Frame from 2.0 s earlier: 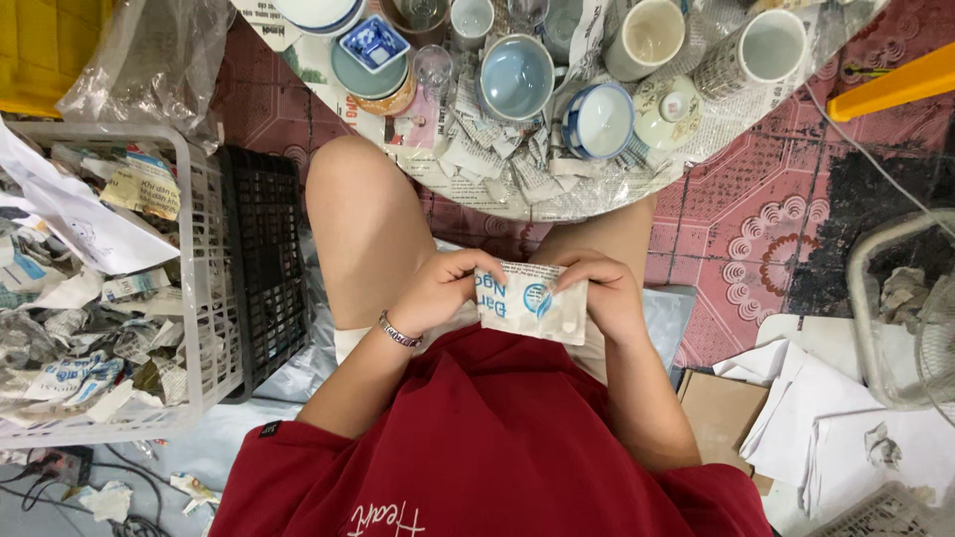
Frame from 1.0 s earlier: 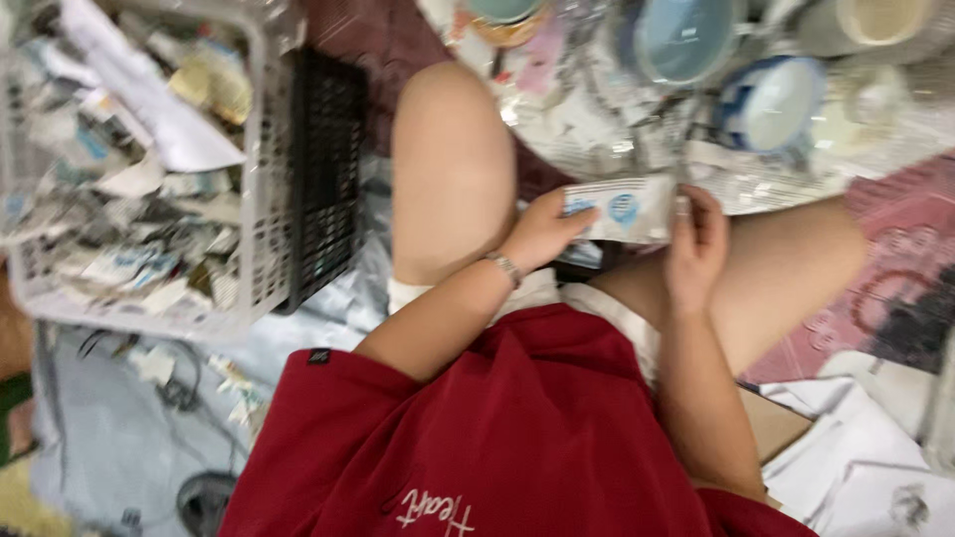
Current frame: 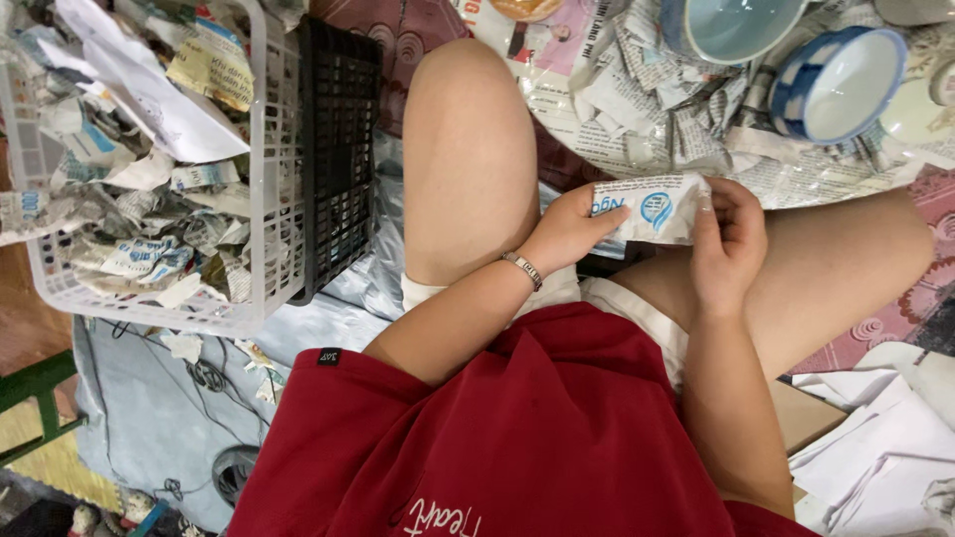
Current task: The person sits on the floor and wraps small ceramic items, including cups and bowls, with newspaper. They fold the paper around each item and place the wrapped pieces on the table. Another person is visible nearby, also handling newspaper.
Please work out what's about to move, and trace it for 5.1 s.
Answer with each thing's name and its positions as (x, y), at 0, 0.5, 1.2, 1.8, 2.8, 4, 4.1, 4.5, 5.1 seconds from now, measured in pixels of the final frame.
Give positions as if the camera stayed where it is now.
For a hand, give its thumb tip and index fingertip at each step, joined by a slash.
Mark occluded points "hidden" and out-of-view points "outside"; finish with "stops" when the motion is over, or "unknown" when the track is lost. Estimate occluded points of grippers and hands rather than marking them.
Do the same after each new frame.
folded newspaper piece with blue logo: (651, 210) (646, 206) (647, 220) (781, 75) (741, 96) stops
blue and white checkered bowl: (839, 84) (839, 84) (839, 84) (925, 98) (835, 67) (813, 67) stops
crumpled newspaper wrapper: hidden hidden hidden hidden hidden outside outside outside (651, 218)
left hand: (626, 211)/(626, 203) (623, 208)/(626, 202) (615, 217)/(626, 206) (747, 90)/(728, 122) (669, 179)/(658, 186) (623, 228)/(643, 204) (622, 227)/(643, 203) (628, 203)/(649, 186) (622, 242)/(639, 201)
right hand: (701, 204)/(713, 183) (699, 201)/(712, 179) (781, 169)/(842, 133) (850, 150)/(856, 147) (751, 154)/(812, 103) outside outside outside (669, 263)/(687, 244)

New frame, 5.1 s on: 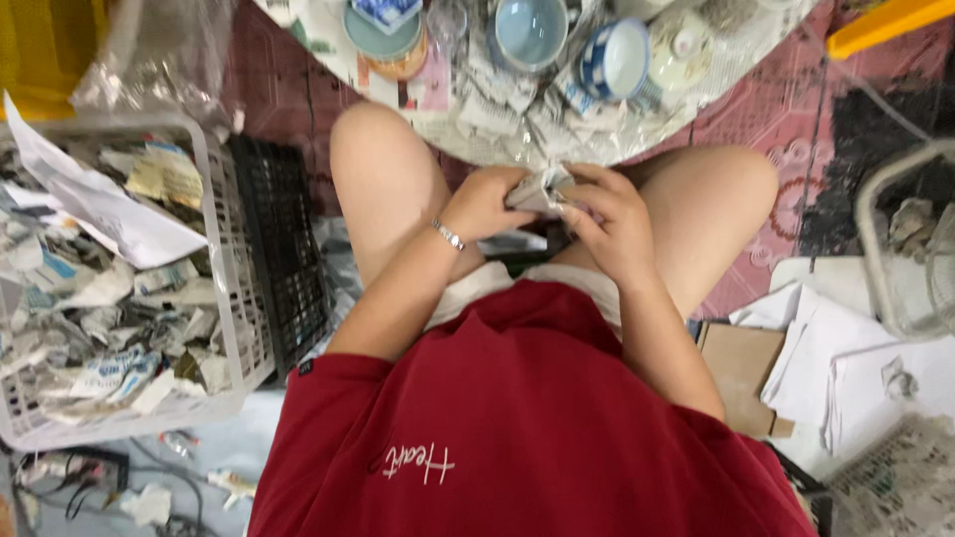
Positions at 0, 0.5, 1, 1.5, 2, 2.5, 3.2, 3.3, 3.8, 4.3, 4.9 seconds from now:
crumpled newspaper wrapper: (540, 189) (547, 178) (547, 172) (558, 172) (556, 174) (534, 204) (550, 168) (550, 166) (543, 162) (540, 175) (534, 183)
left hand: (532, 219)/(533, 186) (536, 211)/(530, 177) (535, 195)/(525, 162) (542, 200)/(530, 165) (537, 214)/(541, 192) (509, 206)/(538, 197) (507, 178)/(517, 149) (505, 178)/(516, 150) (499, 173)/(512, 148) (500, 179)/(516, 162) (490, 180)/(510, 167)
right hand: (559, 211)/(565, 193) (590, 182)/(588, 183) (581, 176)/(581, 156) (607, 166)/(598, 151) (612, 143)/(605, 135) (576, 168)/(566, 168) (617, 140)/(605, 142) (615, 144)/(603, 138) (592, 164)/(603, 138) (583, 171)/(611, 146) (583, 175)/(600, 167)

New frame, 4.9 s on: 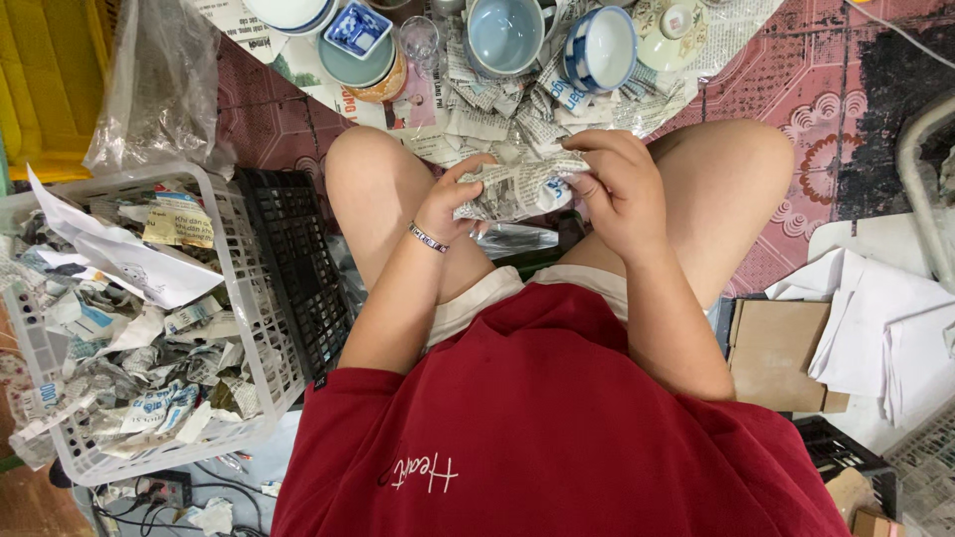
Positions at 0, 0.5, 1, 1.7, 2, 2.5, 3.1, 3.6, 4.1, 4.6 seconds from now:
crumpled newspaper wrapper: (518, 188) (510, 196) (524, 184) (570, 172) (576, 174) (545, 206) (450, 219) (383, 247) (415, 262) (424, 262)
small clear glass: hidden hidden hidden hidden hidden hidden (543, 251) (787, 24) hidden hidden
left hand: (475, 186)/(497, 169) (464, 184)/(491, 168) (465, 177)/(495, 156) (539, 221)/(526, 191) (530, 218)/(515, 201) (488, 227)/(481, 219) (332, 226)/(335, 225) (394, 267)/(402, 252) (449, 271)/(456, 265) (465, 254)/(471, 244)
right hand: (562, 180)/(580, 170) (554, 187)/(556, 175) (599, 170)/(608, 165) (569, 189)/(553, 168) (572, 193)/(550, 173) (575, 208)/(555, 180) (564, 223)/(546, 200) (749, 44)/(786, 2) unknown

